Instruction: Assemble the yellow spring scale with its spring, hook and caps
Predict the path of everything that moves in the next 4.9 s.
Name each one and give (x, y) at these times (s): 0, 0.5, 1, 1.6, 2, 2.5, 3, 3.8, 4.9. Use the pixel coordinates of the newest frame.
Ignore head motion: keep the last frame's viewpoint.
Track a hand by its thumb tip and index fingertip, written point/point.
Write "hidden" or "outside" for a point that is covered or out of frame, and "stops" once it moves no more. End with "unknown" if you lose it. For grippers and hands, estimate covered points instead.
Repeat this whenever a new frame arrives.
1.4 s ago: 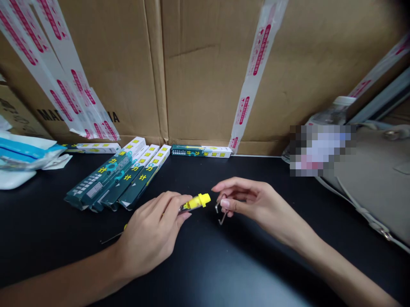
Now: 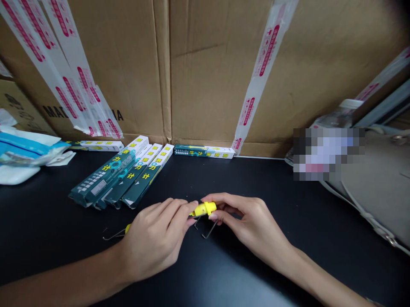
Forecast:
yellow spring scale: (172, 218) (170, 209) (169, 211) (168, 211) (173, 206) (170, 204) (171, 211) (173, 213) (173, 214)
U-shaped metal wire handle: (208, 223) (226, 220) (235, 240) (220, 221) (213, 212) (212, 210) (214, 207) (216, 210) (215, 213)
left hand: (192, 218)/(198, 207) (182, 211)/(195, 202) (184, 213)/(194, 206) (198, 223)/(190, 209) (206, 214)/(193, 211) (198, 207)/(191, 206) (197, 210)/(191, 210) (209, 222)/(188, 214) (204, 214)/(188, 214)
right hand: (210, 213)/(201, 205) (220, 213)/(213, 212) (227, 256)/(221, 242) (210, 210)/(213, 220) (206, 202)/(211, 214) (212, 209)/(203, 206) (217, 207)/(203, 200) (226, 203)/(208, 203) (222, 209)/(205, 206)

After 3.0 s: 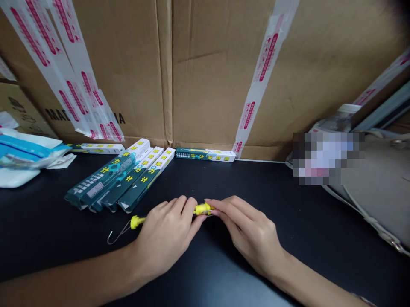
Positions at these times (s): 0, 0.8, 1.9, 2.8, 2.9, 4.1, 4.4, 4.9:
yellow spring scale: (172, 215) (174, 217) (174, 218) (173, 219) (173, 218) (171, 233) (171, 234) (174, 234)
U-shaped metal wire handle: (217, 211) (219, 213) (218, 215) (219, 217) (219, 217) (215, 224) (216, 225) (219, 223)
left hand: (199, 214)/(192, 214) (211, 226)/(190, 219) (206, 219)/(189, 218) (206, 223)/(190, 218) (205, 224)/(191, 219) (181, 223)/(191, 232) (184, 222)/(192, 233) (193, 221)/(194, 233)
right hand: (219, 211)/(205, 204) (228, 207)/(210, 207) (225, 213)/(207, 211) (223, 210)/(211, 208) (221, 210)/(214, 213) (210, 214)/(232, 240) (212, 214)/(231, 235) (218, 210)/(229, 231)

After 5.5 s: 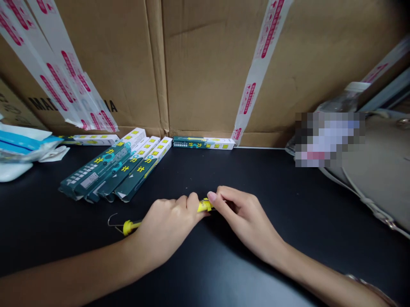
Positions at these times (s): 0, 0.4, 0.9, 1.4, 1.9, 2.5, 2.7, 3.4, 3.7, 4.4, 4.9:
yellow spring scale: (170, 215) (168, 213) (167, 217) (168, 214) (170, 211) (171, 210) (170, 207) (172, 208) (174, 209) (188, 198) (196, 199)
U-shaped metal wire handle: (215, 203) (214, 200) (214, 200) (213, 199) (218, 196) (216, 197) (216, 200) (218, 201) (222, 201) (219, 189) (208, 191)
left hand: (199, 212)/(190, 215) (198, 212)/(186, 211) (199, 215)/(190, 214) (199, 212)/(187, 211) (200, 211)/(195, 197) (203, 204)/(197, 201) (205, 205)/(201, 198) (207, 211)/(203, 198) (206, 211)/(204, 204) (199, 200)/(202, 188) (202, 205)/(204, 194)
right hand: (209, 194)/(226, 216) (206, 207)/(200, 195) (205, 207)/(200, 204) (204, 205)/(198, 194) (210, 196)/(201, 194) (215, 183)/(203, 194) (212, 187)/(202, 192) (216, 189)/(211, 196) (206, 205)/(207, 198) (215, 189)/(209, 176) (211, 187)/(203, 177)

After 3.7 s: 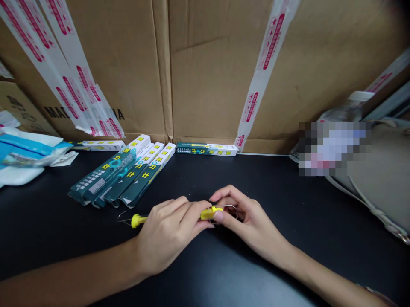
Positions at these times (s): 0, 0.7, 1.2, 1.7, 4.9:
yellow spring scale: (178, 216) (192, 205) (200, 207) (236, 174) hidden
U-shaped metal wire handle: (226, 210) (223, 197) (212, 199) (245, 170) hidden
left hand: (210, 220)/(208, 212) (202, 208)/(206, 196) (206, 213)/(208, 201) (206, 150)/(213, 139) (214, 222)/(192, 189)
right hand: (210, 213)/(211, 205) (219, 197)/(213, 183) (215, 196)/(207, 184) (249, 166)/(247, 165) unknown

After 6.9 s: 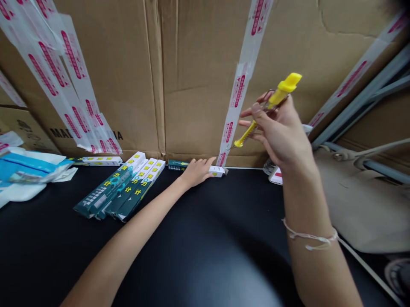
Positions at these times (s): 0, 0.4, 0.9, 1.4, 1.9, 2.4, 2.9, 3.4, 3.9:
yellow spring scale: (263, 113) (260, 126) (229, 144) (213, 154) (214, 152) (212, 151) (219, 146) (211, 150) (198, 162)
U-shaped metal wire handle: (264, 103) (263, 109) (234, 130) (219, 143) (221, 141) (220, 140) (226, 136) (219, 140) (208, 146)
long teal and white box: (196, 169) (200, 174) (175, 239) (153, 233) (150, 229) (151, 231) (153, 228) stops
left hand: (216, 173)/(216, 164) (212, 179)/(219, 155) (202, 209)/(194, 185) (189, 207)/(189, 186) (192, 198)/(193, 189) (194, 199)/(185, 180) (193, 196)/(190, 174) (195, 199)/(186, 178) (190, 193)/(181, 175)
right hand: (249, 108)/(260, 102) (254, 115)/(253, 110) (230, 122)/(231, 136) (207, 149)/(215, 146) (208, 145)/(217, 142) (206, 147)/(217, 141) (206, 149)/(222, 136) (199, 151)/(215, 139) (194, 151)/(201, 149)

